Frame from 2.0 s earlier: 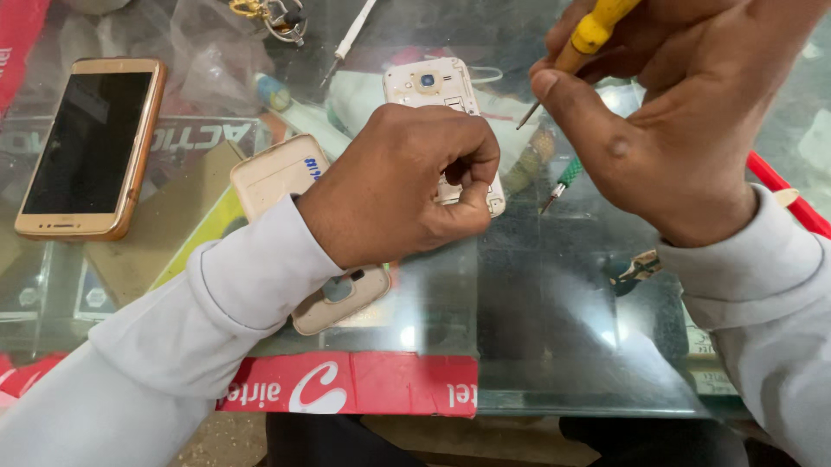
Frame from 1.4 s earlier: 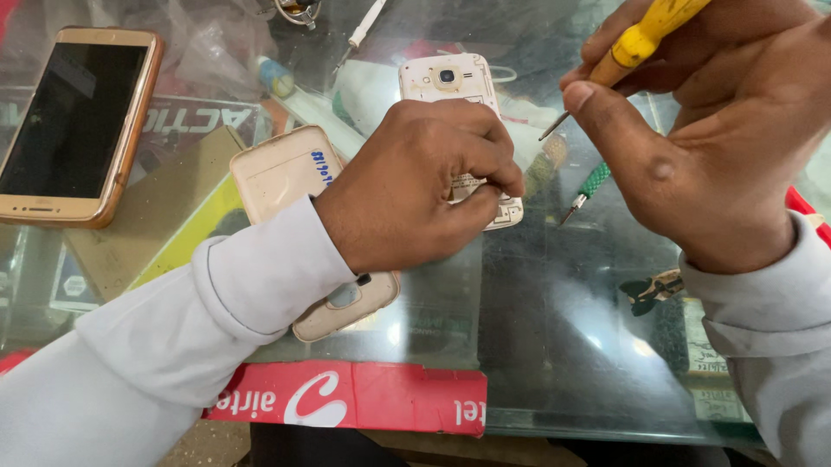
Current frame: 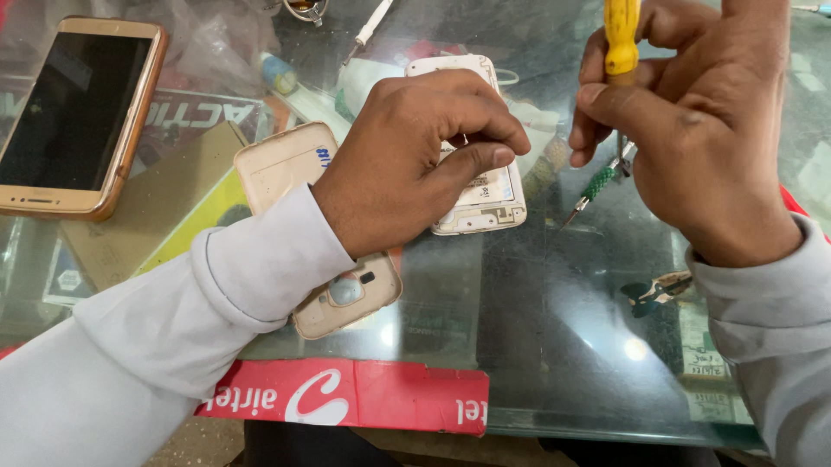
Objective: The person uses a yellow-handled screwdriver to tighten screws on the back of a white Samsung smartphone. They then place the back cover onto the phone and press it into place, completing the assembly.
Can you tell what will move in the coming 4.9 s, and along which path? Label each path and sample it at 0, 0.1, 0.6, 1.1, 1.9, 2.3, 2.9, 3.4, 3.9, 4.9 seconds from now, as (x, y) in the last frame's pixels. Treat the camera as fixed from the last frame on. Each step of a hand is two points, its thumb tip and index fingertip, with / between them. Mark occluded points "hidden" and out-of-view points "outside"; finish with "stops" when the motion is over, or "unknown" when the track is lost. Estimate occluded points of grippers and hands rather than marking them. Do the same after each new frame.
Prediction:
left hand: (504, 153)/(515, 147) (507, 146)/(524, 136) (516, 155)/(467, 64) (472, 162)/(485, 121) (450, 141)/(464, 138) (451, 143)/(464, 141) (447, 145)/(461, 141) (447, 144)/(464, 141) (446, 143)/(464, 137) (441, 146)/(458, 137)
right hand: (596, 94)/outside (598, 84)/(654, 9) (537, 158)/(541, 142) (552, 159)/(555, 130) (569, 212)/(541, 201) (562, 217)/(538, 200) (557, 218)/(535, 197) (536, 215)/(536, 188) (523, 208)/(541, 186) (512, 209)/(547, 188)

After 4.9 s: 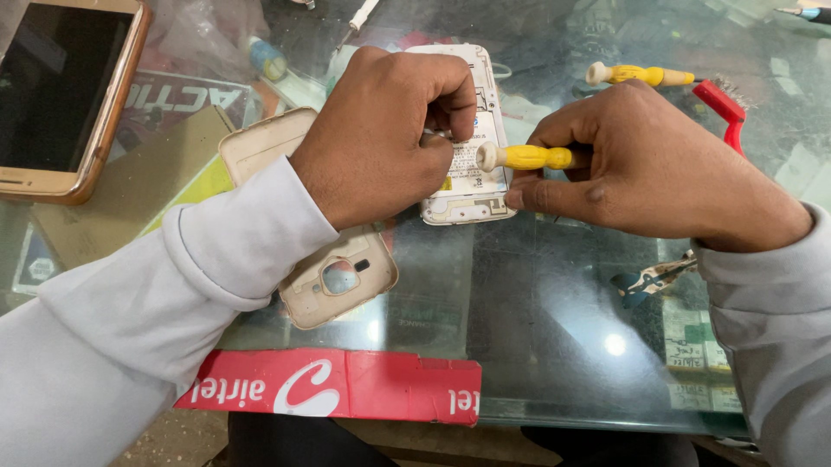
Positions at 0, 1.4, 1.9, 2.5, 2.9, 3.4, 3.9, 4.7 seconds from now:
right hand: (504, 203)/(538, 183) (506, 195)/(537, 183) (526, 204)/(531, 176) (520, 186)/(513, 175) (528, 194)/(525, 179) (516, 205)/(543, 170) (526, 198)/(534, 171) (550, 208)/(554, 183)

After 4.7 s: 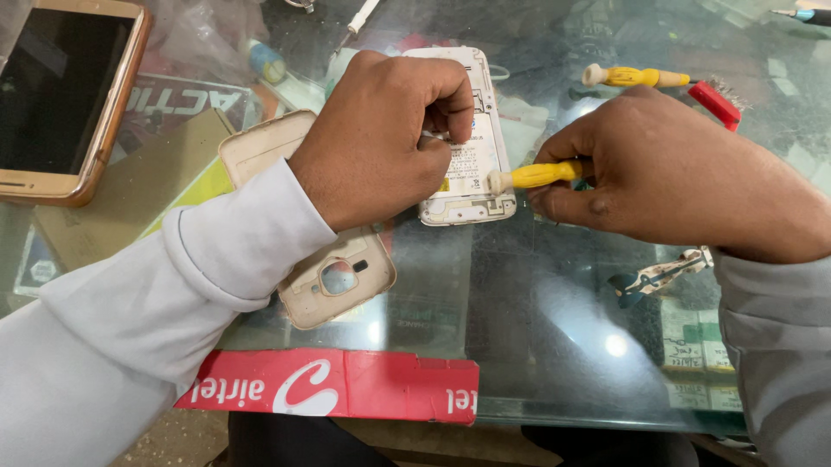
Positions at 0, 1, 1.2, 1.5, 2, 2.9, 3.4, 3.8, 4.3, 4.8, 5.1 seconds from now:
left hand: (434, 138)/(450, 132) (433, 140)/(449, 134) (433, 139)/(449, 133) (434, 139)/(449, 133) (434, 134)/(451, 132) (434, 138)/(450, 131) (436, 138)/(452, 131) (437, 139)/(453, 132) (434, 138)/(450, 131) (444, 142)/(453, 138) (485, 181)/(472, 161)
right hand: (546, 208)/(551, 183) (510, 197)/(525, 183) (523, 198)/(546, 196) (521, 200)/(542, 195) (517, 202)/(549, 200) (514, 203)/(547, 199) (513, 187)/(555, 190) (542, 191)/(568, 172) (541, 202)/(552, 180) (513, 194)/(539, 188) (511, 189)/(528, 183)

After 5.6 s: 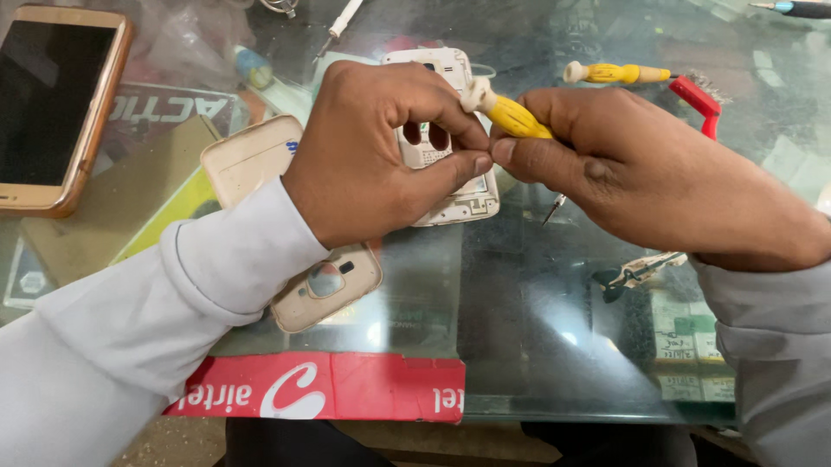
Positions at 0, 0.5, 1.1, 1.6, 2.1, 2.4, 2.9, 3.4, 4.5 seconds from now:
left hand: (480, 161)/(478, 145) (480, 162)/(474, 151) (483, 153)/(477, 150) (476, 205)/(470, 198) (471, 203)/(468, 197) (472, 204)/(477, 196) (468, 205)/(479, 196) (469, 208)/(462, 202) (475, 204)/(482, 203)
right hand: (511, 152)/(514, 168) (494, 158)/(519, 175) (500, 154)/(511, 169) (513, 136)/(539, 149) (512, 167)/(535, 177) (497, 213)/(526, 188) (502, 212)/(531, 192) (494, 216)/(544, 195) (603, 239)/(601, 207)

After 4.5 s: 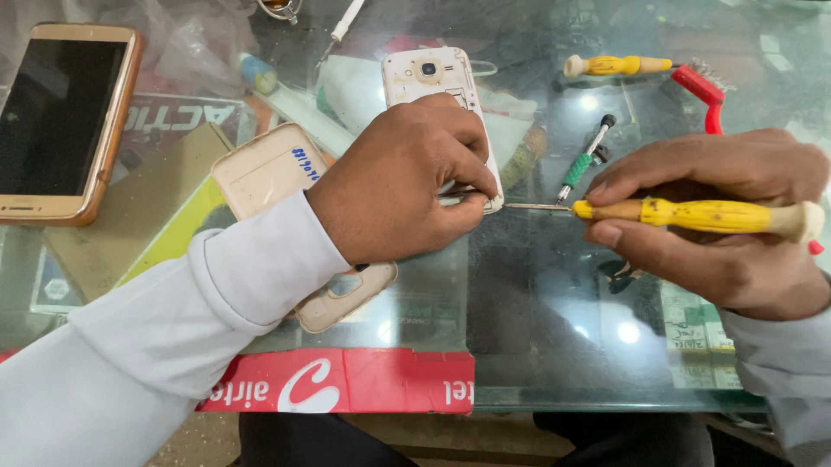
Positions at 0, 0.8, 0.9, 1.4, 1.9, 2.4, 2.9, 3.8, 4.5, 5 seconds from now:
right hand: (609, 230)/(606, 199) (581, 217)/(583, 190) (581, 215)/(583, 188) (574, 214)/(580, 190) (574, 214)/(580, 187) (573, 214)/(578, 188) (588, 206)/(578, 181) (611, 172)/(612, 154) stops

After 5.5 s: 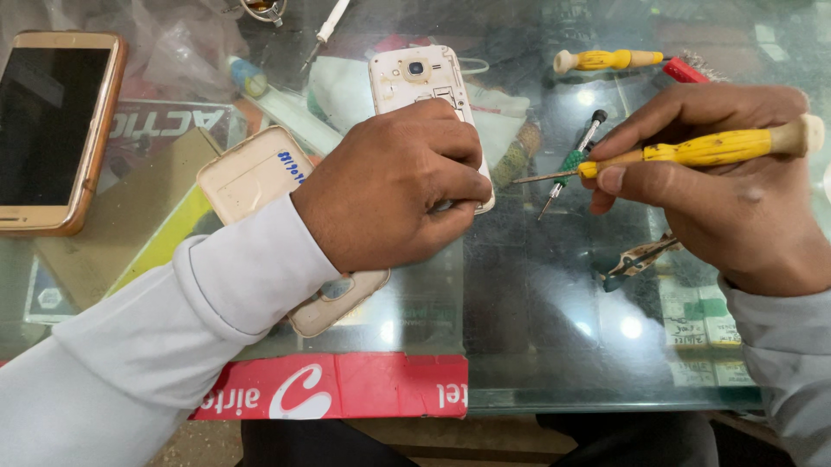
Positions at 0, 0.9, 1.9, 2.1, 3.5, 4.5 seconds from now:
left hand: (475, 207)/(479, 203) (454, 192)/(459, 182) (446, 185)/(456, 178) (444, 187)/(458, 176) (440, 186)/(456, 178) (444, 188)/(452, 177)
right hand: (603, 168)/(604, 153) (599, 84)/(612, 45) (519, 146)/outside (518, 177)/(616, 19) (518, 179)/(596, 25) (515, 174)/(575, 34)

